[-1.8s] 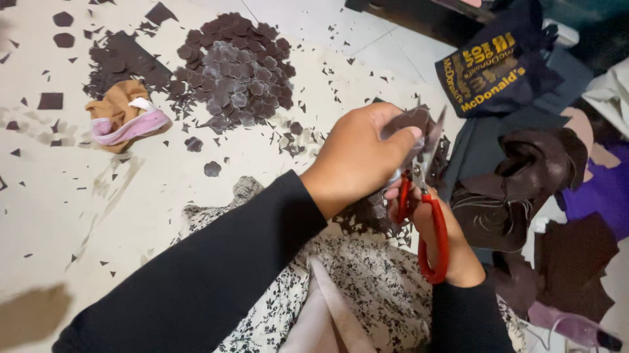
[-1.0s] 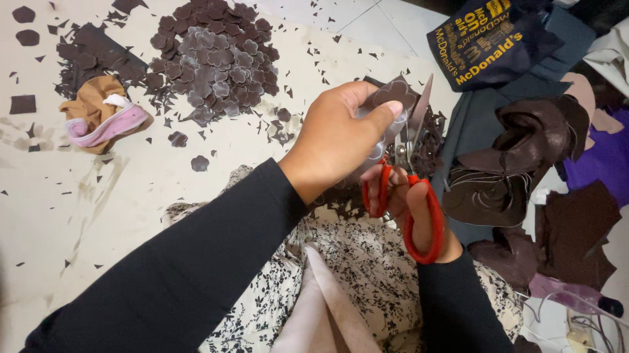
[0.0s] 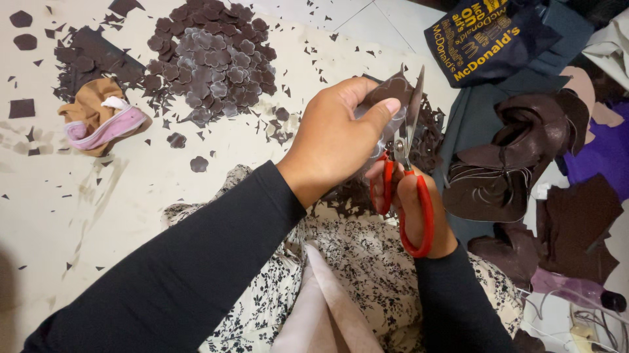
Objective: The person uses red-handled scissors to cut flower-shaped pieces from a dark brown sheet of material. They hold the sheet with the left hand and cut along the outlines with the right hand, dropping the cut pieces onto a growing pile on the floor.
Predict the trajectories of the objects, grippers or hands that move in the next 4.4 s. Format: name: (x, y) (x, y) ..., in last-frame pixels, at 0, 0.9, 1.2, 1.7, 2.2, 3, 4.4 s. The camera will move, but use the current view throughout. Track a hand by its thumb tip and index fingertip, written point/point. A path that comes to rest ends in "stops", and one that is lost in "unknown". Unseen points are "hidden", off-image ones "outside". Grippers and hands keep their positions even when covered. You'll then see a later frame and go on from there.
red-handled scissors: (404, 164) (421, 177) (422, 176) (416, 176) (422, 177) (417, 175) (425, 178)
dark brown strip with flower outlines: (380, 118) (397, 133) (400, 133) (387, 147) (393, 165) (386, 154) (381, 178)
left hand: (395, 103)/(399, 109) (416, 119)/(421, 122) (421, 119)/(424, 124) (415, 125)/(419, 125) (417, 126)/(416, 129) (411, 120)/(414, 127) (408, 126)/(377, 113)
right hand: (418, 180)/(370, 178) (431, 195)/(386, 189) (432, 195)/(387, 189) (428, 198)/(388, 196) (420, 195)/(386, 176) (413, 189)/(390, 197) (407, 182)/(408, 193)

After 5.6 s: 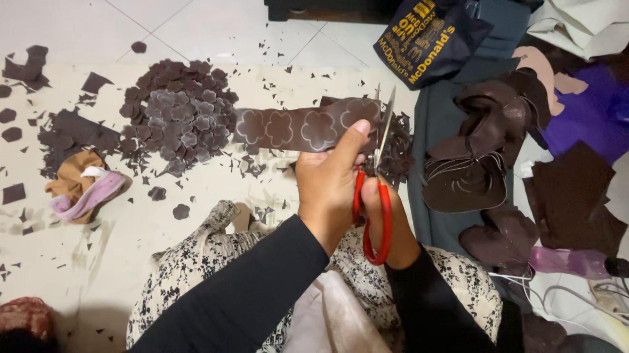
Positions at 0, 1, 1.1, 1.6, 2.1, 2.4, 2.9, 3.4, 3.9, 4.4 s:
red-handled scissors: (374, 175) (363, 173) (362, 174) (362, 177) (364, 177) (358, 180) (376, 178) (378, 185) (371, 190) (369, 187)
dark brown strip with flower outlines: (306, 127) (291, 126) (288, 125) (282, 115) (283, 109) (283, 105) (302, 111) (333, 165) stops
left hand: (360, 128)/(358, 124) (338, 125)/(344, 130) (338, 124)/(339, 123) (332, 123)/(331, 115) (333, 119)/(331, 112) (329, 117)/(321, 109) (345, 135)/(346, 171) (348, 141)/(344, 145) (347, 146)/(345, 149) (345, 141)/(346, 141)
right hand: (371, 181)/(352, 195) (361, 178)/(348, 202) (360, 178)/(348, 203) (361, 183)/(352, 205) (362, 187)/(354, 203) (353, 191)/(347, 203) (368, 189)/(363, 200) (384, 200)/(369, 215) (376, 208)/(357, 214) (373, 202)/(362, 216)

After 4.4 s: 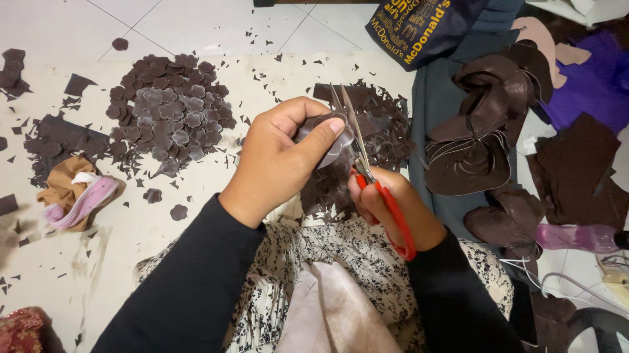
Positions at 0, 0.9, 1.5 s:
red-handled scissors: (368, 175) (401, 148) (432, 138)
dark brown strip with flower outlines: (324, 157) (349, 175) (349, 141)
left hand: (339, 126)/(340, 126) (370, 197)/(367, 129) (380, 141)/(395, 147)
right hand: (373, 190)/(362, 205) (372, 172)/(366, 170) (394, 157)/(386, 151)

